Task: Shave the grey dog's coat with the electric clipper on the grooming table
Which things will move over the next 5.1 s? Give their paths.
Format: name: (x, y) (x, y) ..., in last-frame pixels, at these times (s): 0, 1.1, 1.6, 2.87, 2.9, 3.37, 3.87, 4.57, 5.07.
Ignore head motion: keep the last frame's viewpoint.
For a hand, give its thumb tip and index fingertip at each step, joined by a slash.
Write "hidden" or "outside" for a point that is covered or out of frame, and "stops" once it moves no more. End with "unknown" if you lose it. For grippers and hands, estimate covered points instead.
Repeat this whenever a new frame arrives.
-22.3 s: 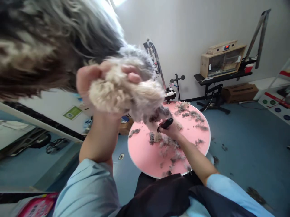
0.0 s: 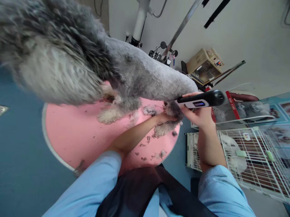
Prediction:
black and white electric clipper: (200, 101) (193, 105) (188, 104) (192, 102) (192, 102) (186, 102) (191, 106) (185, 105) (207, 116)
grey dog: hidden (117, 80) (112, 78) (117, 77) (118, 76) (109, 72) (109, 73) (107, 71) (110, 73)
right hand: (178, 110)/(183, 99) (176, 109)/(186, 96) (171, 108)/(181, 95) (176, 102)/(187, 92) (175, 102)/(186, 92) (170, 103)/(181, 94) (176, 105)/(184, 96) (171, 106)/(182, 99) (194, 115)/(202, 107)

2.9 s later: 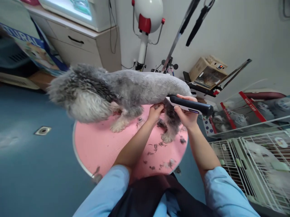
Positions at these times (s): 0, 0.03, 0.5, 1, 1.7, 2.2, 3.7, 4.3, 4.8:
black and white electric clipper: (189, 105) (190, 105) (184, 107) (190, 110) (183, 110) (206, 117) (186, 105) (186, 108) (195, 119)
grey dog: (125, 93) (125, 93) (118, 91) stops
left hand: (166, 104)/(163, 106) (166, 105)/(163, 106) (165, 106)/(164, 108) (163, 106)/(163, 109) (166, 104)/(166, 107) (161, 105)/(162, 106) (159, 102)/(161, 106) (166, 101)/(165, 106) (164, 101)/(162, 106)
right hand: (174, 107)/(183, 98) (174, 107)/(183, 98) (170, 109)/(179, 100) (175, 110)/(183, 102) (170, 112)/(180, 104) (193, 118)/(201, 109) (170, 107)/(180, 98) (184, 108)/(183, 103) (198, 119)/(192, 116)

